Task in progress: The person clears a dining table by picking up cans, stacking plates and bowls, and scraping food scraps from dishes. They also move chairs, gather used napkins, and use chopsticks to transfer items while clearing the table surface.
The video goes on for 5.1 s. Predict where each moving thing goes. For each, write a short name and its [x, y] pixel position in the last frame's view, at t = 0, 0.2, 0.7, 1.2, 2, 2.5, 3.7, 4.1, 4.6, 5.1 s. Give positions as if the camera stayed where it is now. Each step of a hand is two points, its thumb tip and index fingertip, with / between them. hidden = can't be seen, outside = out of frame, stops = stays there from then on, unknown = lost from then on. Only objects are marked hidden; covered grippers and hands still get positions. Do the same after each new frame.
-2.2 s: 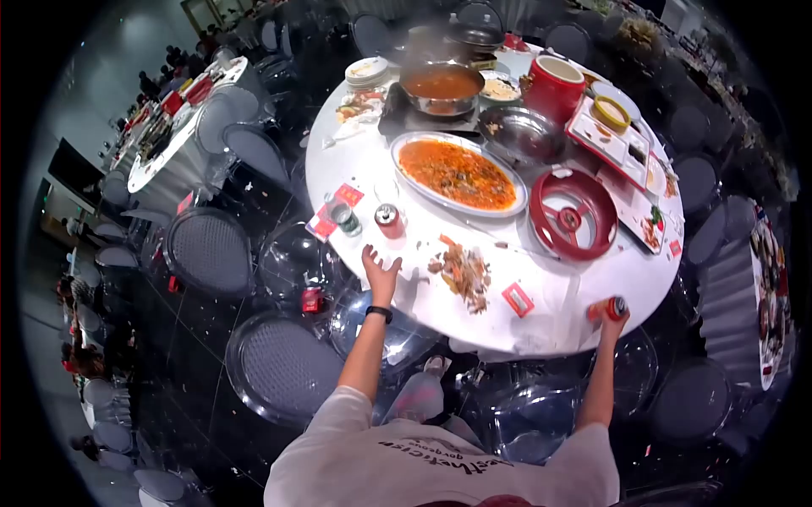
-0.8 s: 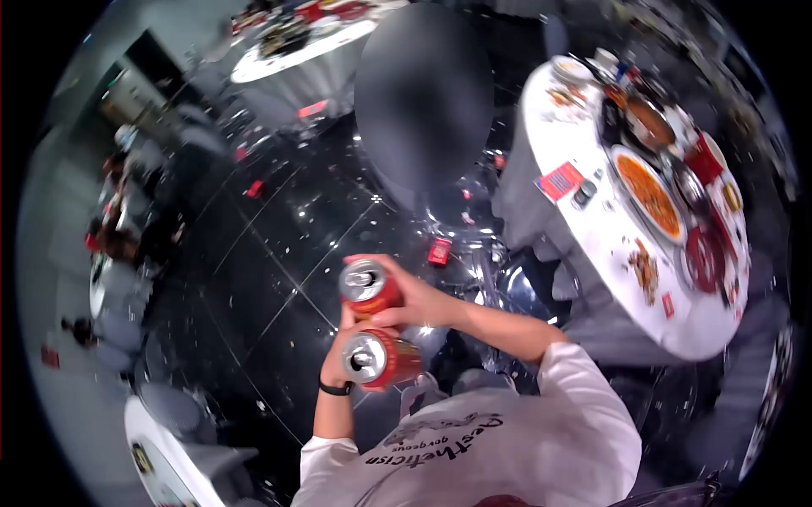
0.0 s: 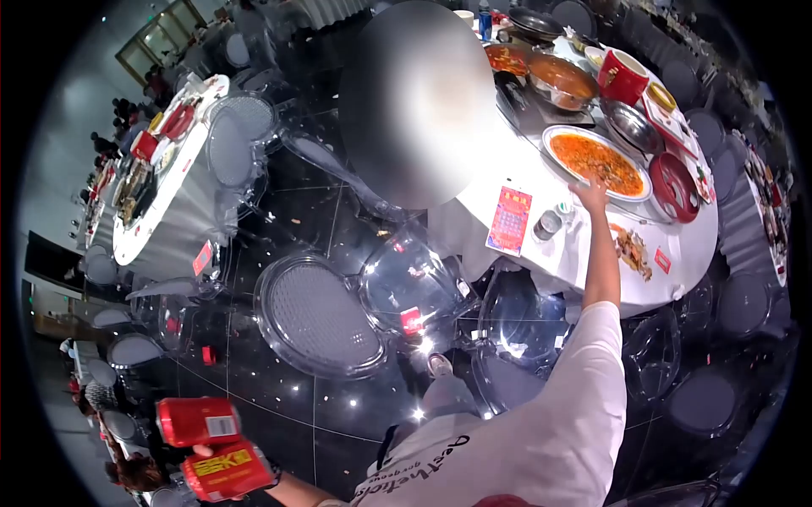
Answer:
red drink can: [199, 421] [180, 380] [142, 294] [161, 182] [270, 34] outside outside outside [522, 31] [561, 55]
red drink can: [228, 470] [198, 423] [142, 322] [150, 203] [256, 45] [340, 4] outside outside outside [559, 39]
clear wine glass: [575, 207] [577, 202] [416, 113] [296, 116] [374, 18] outside [486, 11] stops
left hand: [233, 473]/[201, 434] [204, 443]/[177, 408] [135, 333]/[132, 306] [144, 207]/[154, 189] [250, 44]/[262, 41] outside/[351, 2] outside outside outside [552, 41]/[558, 41]
right hand: [569, 189]/[587, 172] [572, 184]/[588, 170] [387, 112]/[413, 79] [259, 113]/[281, 87] [354, 11]/[371, 3] outside [473, 3]/[488, 1] outside [513, 34]/[526, 30] [556, 54]/[563, 55]

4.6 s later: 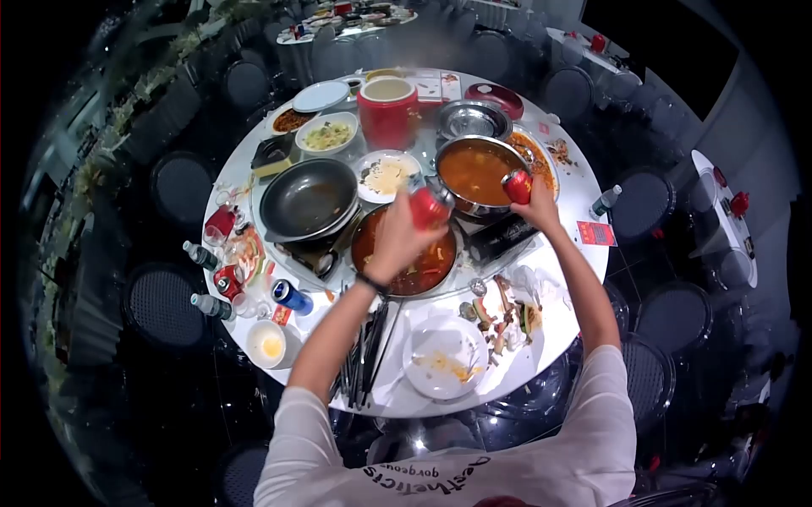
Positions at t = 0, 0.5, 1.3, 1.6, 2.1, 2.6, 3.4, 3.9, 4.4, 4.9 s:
red drink can: [516, 188] [526, 155] [524, 155] [524, 160] [516, 160] [509, 158] [502, 167] [501, 171] [494, 168] [387, 192]
red drink can: [429, 204] [473, 147] [472, 139] [465, 138] [454, 156] [441, 159] [423, 173] [406, 214] [310, 309] [193, 328]
left hand: [436, 232]/[420, 202] [482, 159]/[484, 151] [480, 152]/[478, 145] [477, 151]/[479, 141] [462, 161]/[465, 153] [453, 166]/[456, 158] [433, 181]/[438, 172] [406, 224]/[414, 214] [323, 320]/[311, 303] [216, 333]/[206, 328]
right hand: [514, 203]/[530, 179] [515, 161]/[515, 154] [512, 155]/[515, 152] [526, 162]/[524, 156] [521, 157]/[516, 150] [518, 156]/[509, 147] [506, 164]/[505, 162] [512, 169]/[508, 162] [507, 174]/[506, 164] [394, 194]/[396, 186]

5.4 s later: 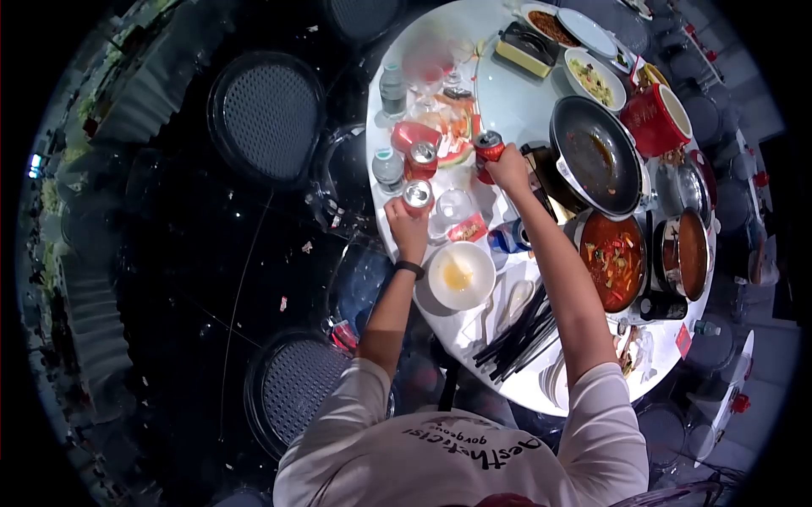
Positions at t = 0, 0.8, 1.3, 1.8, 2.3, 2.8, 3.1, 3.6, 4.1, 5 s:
red drink can: [490, 155] [506, 159] [583, 223] hidden hidden hidden hidden hidden hidden hidden
red drink can: [417, 199] [472, 160] [545, 258] hidden hidden hidden hidden hidden hidden hidden
left hand: [424, 209]/[404, 199] [466, 168]/[460, 146] [360, 357]/[349, 342] outside outside [686, 478]/[686, 477] [707, 449]/[706, 447] [732, 393]/[732, 391] [761, 311]/[760, 308] [758, 170]/[757, 168]
right hand: [488, 162]/[504, 153] [499, 175]/[510, 160] [556, 366]/[555, 340] outside outside outside [646, 498]/[646, 496] [690, 424]/[688, 425] [722, 347]/[719, 348] [732, 191]/[731, 193]

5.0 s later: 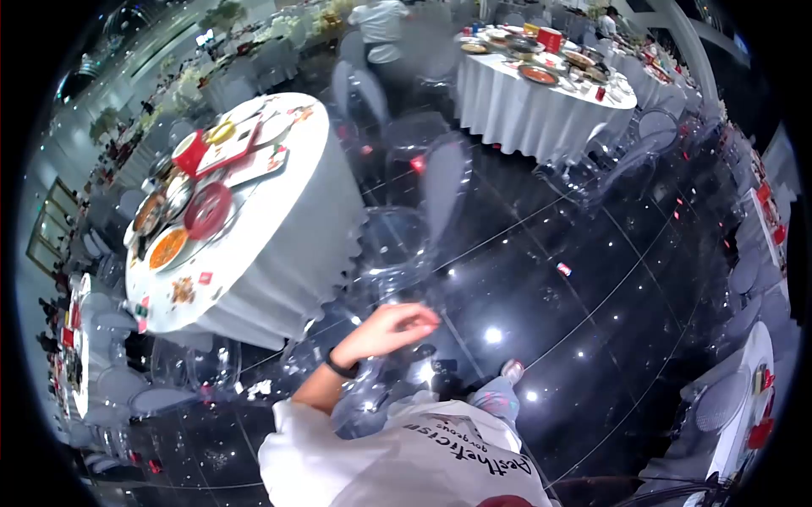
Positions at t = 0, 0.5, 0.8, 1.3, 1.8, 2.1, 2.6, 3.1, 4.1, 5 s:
pair of black chopsticks: hidden hidden hidden [512, 61] [512, 61] [515, 61] [507, 54] [516, 39] [516, 47] [501, 41]
left hand: [430, 329]/[435, 322] [536, 142]/[535, 142] [525, 83]/[526, 86] [494, 57]/[494, 60] [502, 46]/[501, 47] [502, 57]/[502, 57] [487, 41]/[487, 45] [469, 48]/[470, 49] [499, 41]/[501, 42] [493, 37]/[494, 39]
right hand: [532, 427]/[529, 431] [606, 216]/[605, 221] [582, 107]/[579, 108] [534, 68]/[533, 70] [515, 52]/[513, 54] [510, 52]/[508, 54] [505, 49]/[504, 48] [510, 33]/[507, 35] [507, 41]/[504, 42] [565, 72]/[569, 71]

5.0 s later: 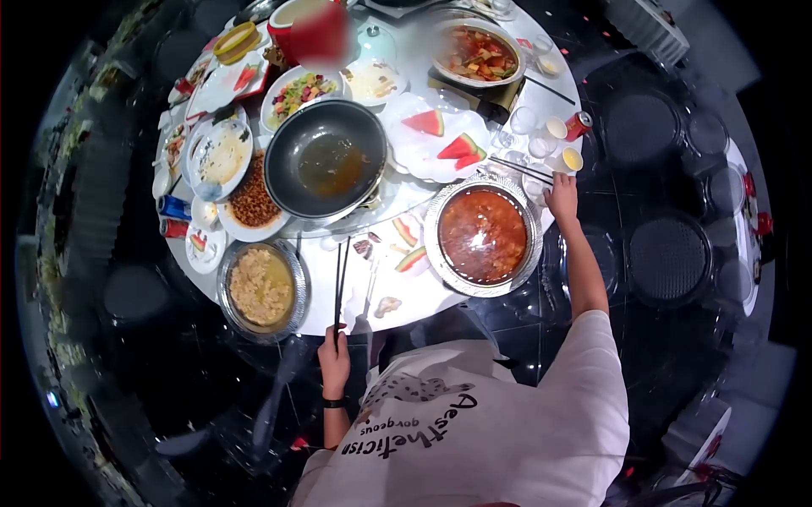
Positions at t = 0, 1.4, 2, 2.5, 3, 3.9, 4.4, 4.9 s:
pair of black chopsticks: [341, 289] [326, 340] [282, 323] [286, 327] [276, 319] [280, 337] [331, 318] [298, 346]
pair of black chopsticks: [524, 170] [323, 340] [285, 321] [290, 324] [280, 315] [284, 337] [336, 317] [304, 344]
small white plate: [391, 247] [390, 256] [376, 283] [406, 276] [386, 277] [373, 291] [350, 299] [350, 299]
left hand: [343, 333]/[345, 327] [361, 375]/[363, 365] [311, 351]/[320, 354] [314, 357]/[321, 360] [307, 345]/[314, 354] [308, 363]/[314, 368] [337, 353]/[335, 356] [315, 372]/[318, 376]
right hand: [548, 190]/[553, 174] [404, 280]/[402, 278] [400, 315]/[394, 302] [428, 276]/[430, 280] [395, 280]/[407, 279] [395, 302]/[394, 298] [373, 287]/[375, 281] [311, 257]/[308, 255]

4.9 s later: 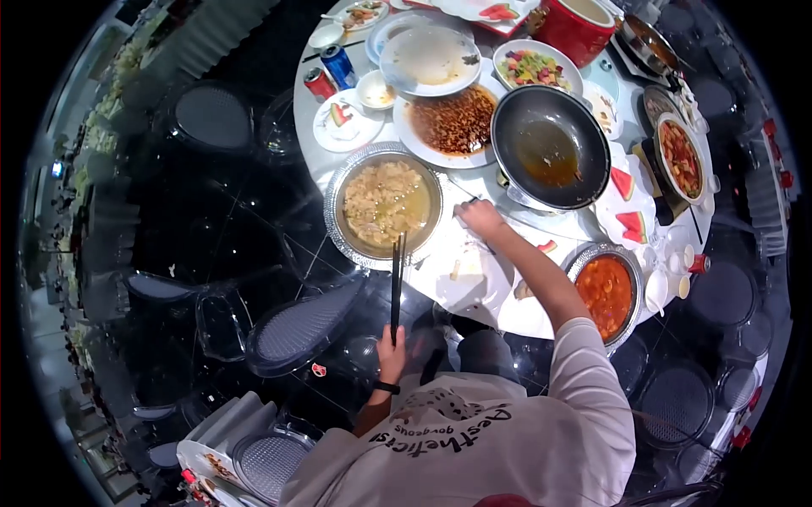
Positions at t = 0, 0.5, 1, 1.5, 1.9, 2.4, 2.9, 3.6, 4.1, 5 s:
pair of black chopsticks: [397, 289] [414, 247] [478, 233] [462, 252] [462, 285] [438, 246] [488, 237] [469, 279] [483, 290] [501, 334]
pair of black chopsticks: [396, 289] [413, 247] [478, 233] [462, 252] [462, 285] [438, 246] [488, 237] [469, 279] [483, 290] [501, 334]
loose black chopsticks: [467, 203] [462, 231] [487, 234] [480, 257] [460, 283] [480, 289] [499, 294] [526, 305] [507, 291] [520, 325]
left hand: [402, 327]/[399, 331] [411, 295]/[408, 292] [459, 260]/[451, 244] [466, 281]/[472, 284] [469, 309]/[479, 315] [457, 322]/[456, 319] [489, 271]/[487, 271] [463, 310]/[468, 310] [486, 327]/[490, 330] [518, 367]/[522, 366]
right hand: [465, 215]/[461, 211] [485, 227]/[485, 224] [509, 228]/[504, 222] [495, 238]/[491, 234] [459, 247]/[457, 241] [459, 263]/[473, 232] [498, 247]/[502, 244] [486, 336]/[483, 321] [511, 379]/[495, 374] [647, 242]/[648, 240]

